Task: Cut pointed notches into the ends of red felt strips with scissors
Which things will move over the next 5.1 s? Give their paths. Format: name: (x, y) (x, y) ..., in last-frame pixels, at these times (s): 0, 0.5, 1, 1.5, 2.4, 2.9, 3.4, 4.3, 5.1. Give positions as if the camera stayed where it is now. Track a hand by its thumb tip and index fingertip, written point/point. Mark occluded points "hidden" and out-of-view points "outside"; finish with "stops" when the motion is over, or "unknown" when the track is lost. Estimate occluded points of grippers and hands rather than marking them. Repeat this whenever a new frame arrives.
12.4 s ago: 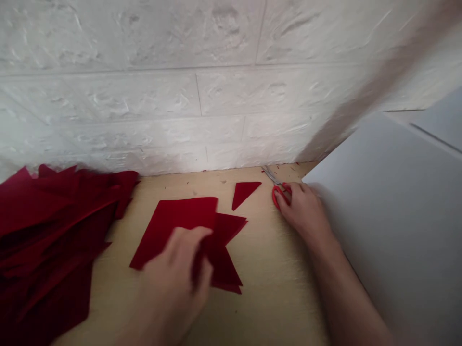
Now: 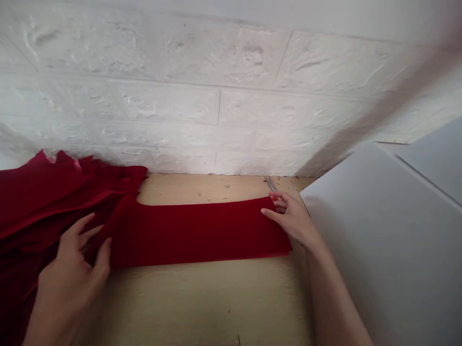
left hand: (113, 235)/(90, 207) (187, 244)/(196, 225) (214, 258)/(226, 233) (212, 258)/(226, 242) (213, 262)/(228, 243) (213, 262)/(227, 243) (213, 262)/(227, 243) (213, 262)/(226, 244) (166, 225)/(163, 200)
right hand: (262, 208)/(267, 196) (265, 208)/(265, 197) (262, 215)/(262, 199) (261, 218)/(258, 198) (265, 210)/(262, 199) (269, 208)/(263, 197) (269, 208)/(263, 198) (240, 226)/(241, 206) (242, 227)/(241, 203)

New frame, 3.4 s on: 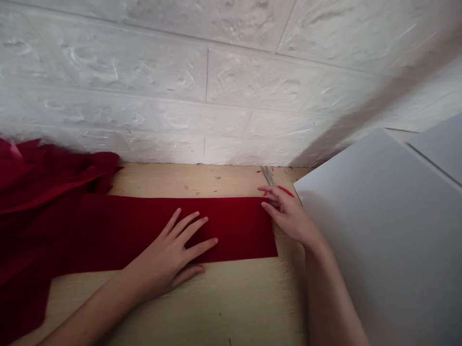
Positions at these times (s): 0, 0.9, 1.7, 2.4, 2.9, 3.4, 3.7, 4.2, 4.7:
red felt strip with straight end: (175, 233) (170, 228) (174, 232) (176, 231) (175, 232) (176, 230) (175, 231) (173, 231) (163, 232)
left hand: (202, 264)/(218, 241) (202, 264)/(217, 242) (145, 224)/(142, 194) (129, 217)/(124, 191) (120, 211)/(120, 193) (128, 217)/(119, 191) (132, 219)/(116, 188) stops
right hand: (264, 202)/(257, 191) (233, 222)/(233, 200) (234, 223)/(234, 197) (242, 221)/(251, 196) (242, 220)/(250, 196) (241, 220)/(250, 196) (241, 222)/(251, 196) (241, 222)/(251, 195) (162, 253)/(180, 207)

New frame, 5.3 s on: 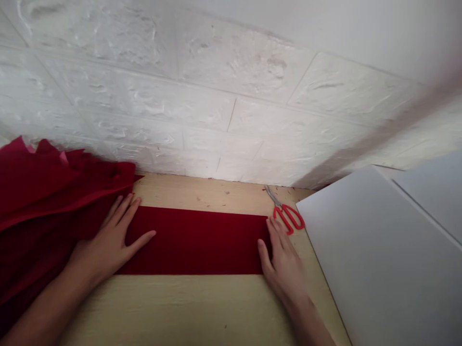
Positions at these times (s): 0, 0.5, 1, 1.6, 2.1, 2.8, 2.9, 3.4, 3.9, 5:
red felt strip with straight end: (180, 241) (181, 242) (181, 240) (182, 241) (185, 242) (186, 244) (191, 245) (195, 244) (196, 243) (186, 239)
left hand: (149, 227)/(137, 198) (150, 225)/(136, 198) (149, 227)/(137, 197) (148, 226)/(141, 199) (157, 228)/(164, 213) (253, 222)/(251, 220) (256, 222)/(254, 223) (274, 221)/(275, 223) (277, 220)/(272, 225) (267, 207)/(267, 210)
right hand: (263, 240)/(267, 219) (247, 250)/(273, 224) (277, 265)/(293, 243) (270, 233)/(271, 236) (271, 233)/(273, 235) (282, 232)/(282, 229) (284, 230)/(284, 227) (285, 227)/(279, 231) (282, 229)/(277, 231) (286, 254)/(277, 254)

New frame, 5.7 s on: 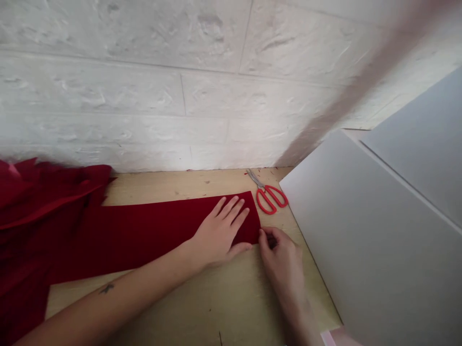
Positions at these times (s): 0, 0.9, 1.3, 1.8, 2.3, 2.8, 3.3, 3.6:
red felt strip with straight end: (165, 233) (161, 231) (163, 230) (163, 230) (161, 230) (156, 232) stops
left hand: (254, 242)/(248, 207) (248, 187)/(246, 190) (251, 187)/(245, 195) (246, 186)/(247, 194) (247, 191)/(251, 195) (246, 193)/(248, 194) stops
right hand: (262, 230)/(257, 234) (263, 228)/(257, 231) (265, 228)/(260, 229) (264, 227)/(260, 228) (264, 230)/(260, 235) (259, 187)/(252, 184) (266, 191)/(257, 189) (271, 192)/(264, 190)

